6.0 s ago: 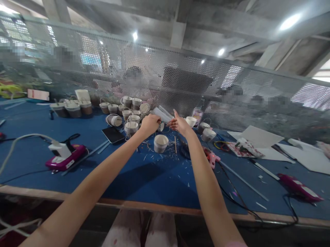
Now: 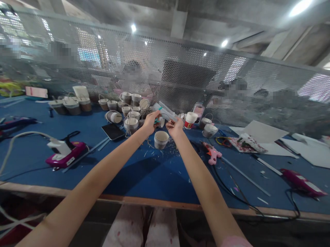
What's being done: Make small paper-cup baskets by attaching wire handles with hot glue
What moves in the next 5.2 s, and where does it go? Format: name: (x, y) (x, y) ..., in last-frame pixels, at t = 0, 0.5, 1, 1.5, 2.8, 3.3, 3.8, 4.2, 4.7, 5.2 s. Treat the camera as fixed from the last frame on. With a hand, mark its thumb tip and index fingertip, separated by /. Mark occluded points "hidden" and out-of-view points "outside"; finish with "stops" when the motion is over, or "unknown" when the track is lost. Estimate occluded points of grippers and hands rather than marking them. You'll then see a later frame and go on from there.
thin curved wire handle: (164, 119) (164, 119) (163, 119) (163, 118) (163, 116) (164, 120) (164, 124) (165, 127) stops
small teal hand tool: (158, 116) (159, 116) (157, 123) hidden (158, 123) (165, 119) (161, 121) (159, 126) (161, 129) (160, 129)
left hand: (161, 110)/(159, 115) (162, 111)/(159, 116) (150, 113)/(157, 114) (149, 111)/(157, 113) (159, 113)/(162, 116) (166, 120)/(165, 120) (164, 122)/(164, 123) (161, 128)/(163, 128) (162, 131)/(165, 132) unknown

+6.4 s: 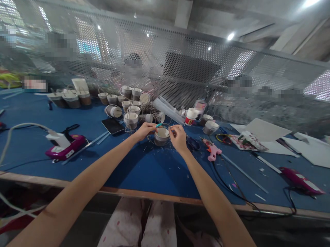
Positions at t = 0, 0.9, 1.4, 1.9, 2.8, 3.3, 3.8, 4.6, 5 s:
white and grey paper cup: (162, 137) (162, 137) (162, 137) (162, 133) (156, 130) (152, 123) (155, 129) (157, 132) (157, 133)
thin curved wire handle: (163, 123) (164, 125) (164, 124) (169, 131) (165, 133) (155, 114) (166, 129) (164, 141) (164, 141)
pink hot glue gun: (213, 150) (213, 150) (213, 150) (213, 150) (208, 145) (213, 150) (201, 145) (179, 135) (177, 136)
left hand: (159, 128)/(157, 132) (160, 125)/(160, 132) (160, 124)/(159, 132) (158, 142)/(163, 129) (149, 134)/(156, 122) (143, 128)/(153, 121) (146, 131)/(154, 122) (148, 132)/(158, 123) (148, 132)/(157, 124)
right hand: (170, 130)/(170, 132) (170, 129)/(167, 129) (169, 130)/(166, 130) (174, 129)/(168, 127) (201, 142)/(219, 143) (207, 147)/(232, 147) unknown

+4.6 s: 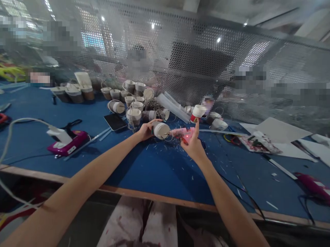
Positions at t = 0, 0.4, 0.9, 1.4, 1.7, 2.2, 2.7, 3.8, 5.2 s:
pink hot glue gun: (184, 134) (182, 135) (182, 136) (182, 135) (181, 136) (182, 135) (182, 136) (182, 136) (201, 137)
right hand: (184, 141)/(197, 123) (183, 141)/(194, 123) (184, 142)/(192, 123) (185, 142)/(192, 123) (184, 143)/(192, 123) (186, 142)/(192, 123) (183, 142)/(192, 123) (186, 142)/(191, 123) (199, 138)/(218, 129)

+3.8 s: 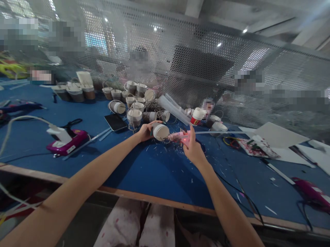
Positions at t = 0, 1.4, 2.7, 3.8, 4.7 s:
thin curved wire handle: (167, 141) (170, 139) (174, 142) stops
pink hot glue gun: (183, 138) (201, 140) (204, 145) stops
left hand: (151, 131)/(162, 121) (151, 131)/(160, 119) (156, 135)/(165, 126) stops
right hand: (186, 144)/(192, 125) (199, 141)/(218, 132) (174, 143)/(175, 151) (177, 141)/(174, 146) (175, 142)/(174, 149)

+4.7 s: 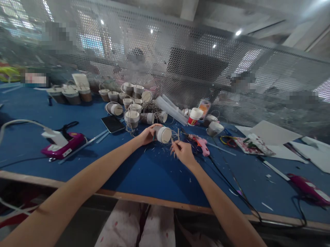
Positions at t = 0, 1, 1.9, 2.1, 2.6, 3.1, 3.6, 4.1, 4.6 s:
white and grey paper cup: (163, 134) (163, 135) (163, 135) (163, 135) (163, 135) (163, 136) (162, 135) (163, 131) (169, 136)
thin curved wire handle: (172, 140) (172, 141) (172, 140) (172, 140) (172, 141) (171, 142) (171, 141) (176, 126) (178, 128)
small teal hand tool: hidden hidden hidden hidden hidden hidden hidden (154, 134) (157, 147)
left hand: (153, 135)/(161, 126) (153, 136)/(162, 127) (153, 135)/(161, 127) (153, 136)/(161, 127) (153, 136)/(161, 127) (153, 136)/(161, 128) (152, 136)/(161, 127) (152, 132)/(163, 129) (161, 130)/(166, 140)
right hand: (172, 143)/(172, 150) (173, 142)/(172, 147) (172, 143)/(172, 149) (172, 142)/(171, 147) (172, 143)/(171, 148) (171, 144)/(171, 150) (171, 143)/(171, 149) (178, 143)/(180, 137) (170, 146)/(181, 127)

